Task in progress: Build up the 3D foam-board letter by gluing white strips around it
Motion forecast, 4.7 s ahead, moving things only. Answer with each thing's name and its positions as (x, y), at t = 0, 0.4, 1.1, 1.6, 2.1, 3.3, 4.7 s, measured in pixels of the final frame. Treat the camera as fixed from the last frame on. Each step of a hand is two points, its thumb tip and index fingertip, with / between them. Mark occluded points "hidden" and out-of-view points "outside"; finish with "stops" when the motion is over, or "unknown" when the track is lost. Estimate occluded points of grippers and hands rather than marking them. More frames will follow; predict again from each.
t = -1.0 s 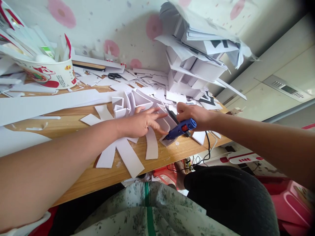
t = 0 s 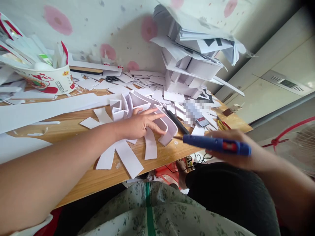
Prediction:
blue hot glue gun: (218, 144) (179, 165) (179, 159) (178, 158) stops
left hand: (140, 128)/(164, 134) (142, 126)/(162, 134) (143, 126)/(162, 134) (144, 126)/(162, 134) (144, 127)/(163, 134) (161, 134)/(163, 128) (161, 132)/(163, 130)
right hand: (208, 151)/(205, 147) (181, 173)/(176, 169) (177, 168)/(176, 166) (176, 166)/(175, 163) (174, 163)/(174, 162) (177, 165)/(174, 163) (180, 164)/(176, 162)

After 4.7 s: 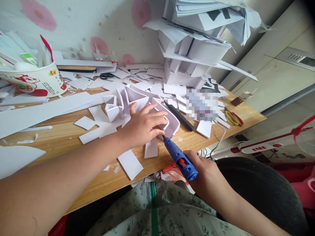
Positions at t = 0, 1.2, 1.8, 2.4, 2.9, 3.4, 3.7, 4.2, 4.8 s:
blue hot glue gun: (181, 159) (184, 169) (248, 167) outside (259, 110) (246, 106) (252, 109) stops
left hand: (162, 130)/(164, 127) (161, 130)/(164, 127) (161, 130)/(163, 127) (160, 128)/(163, 126) (168, 129)/(166, 123) (167, 131)/(166, 124) (168, 128)/(166, 124) (170, 126)/(167, 125) (171, 121)/(168, 126)
right hand: (185, 164)/(181, 162) (188, 172)/(184, 172) (219, 168)/(221, 169) (291, 111)/(290, 111) (252, 115)/(256, 114) (246, 107)/(249, 105) (224, 114)/(221, 115) (213, 138)/(204, 132) (214, 142)/(209, 140)

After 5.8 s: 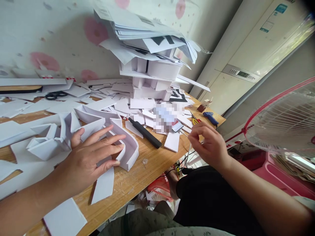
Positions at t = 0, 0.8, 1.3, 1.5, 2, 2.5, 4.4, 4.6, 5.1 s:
right hand: (190, 136)/(190, 140) (168, 148)/(170, 152) (190, 144)/(191, 146) (178, 147)/(173, 143) (175, 150)/(170, 148) (172, 149)/(171, 152) unknown

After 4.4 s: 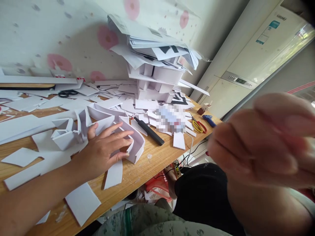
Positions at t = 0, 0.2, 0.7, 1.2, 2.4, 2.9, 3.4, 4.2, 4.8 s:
left hand: (126, 149)/(130, 146) (127, 150)/(130, 147) (127, 151)/(130, 147) stops

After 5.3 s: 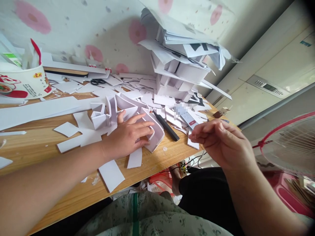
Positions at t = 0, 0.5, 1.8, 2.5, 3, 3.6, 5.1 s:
right hand: (216, 125)/(206, 131) (187, 137)/(188, 128) (184, 137)/(183, 136) (185, 152)/(170, 148) (176, 160)/(166, 153) (172, 186)/(165, 154) (180, 175)/(172, 177)

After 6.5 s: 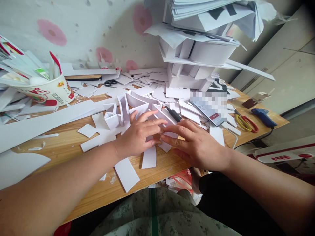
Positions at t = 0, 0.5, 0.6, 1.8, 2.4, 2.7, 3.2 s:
left hand: (159, 137)/(163, 135) (161, 138)/(164, 128) (161, 140)/(165, 129) (159, 141)/(160, 141) (152, 136)/(156, 140) (150, 134)/(153, 137) (155, 145)/(163, 142)
right hand: (173, 147)/(161, 137) (171, 151)/(159, 141) (170, 149)/(160, 141) (172, 146)/(160, 141) (173, 147)/(159, 142) (172, 146)/(159, 141) (169, 139)/(160, 141)

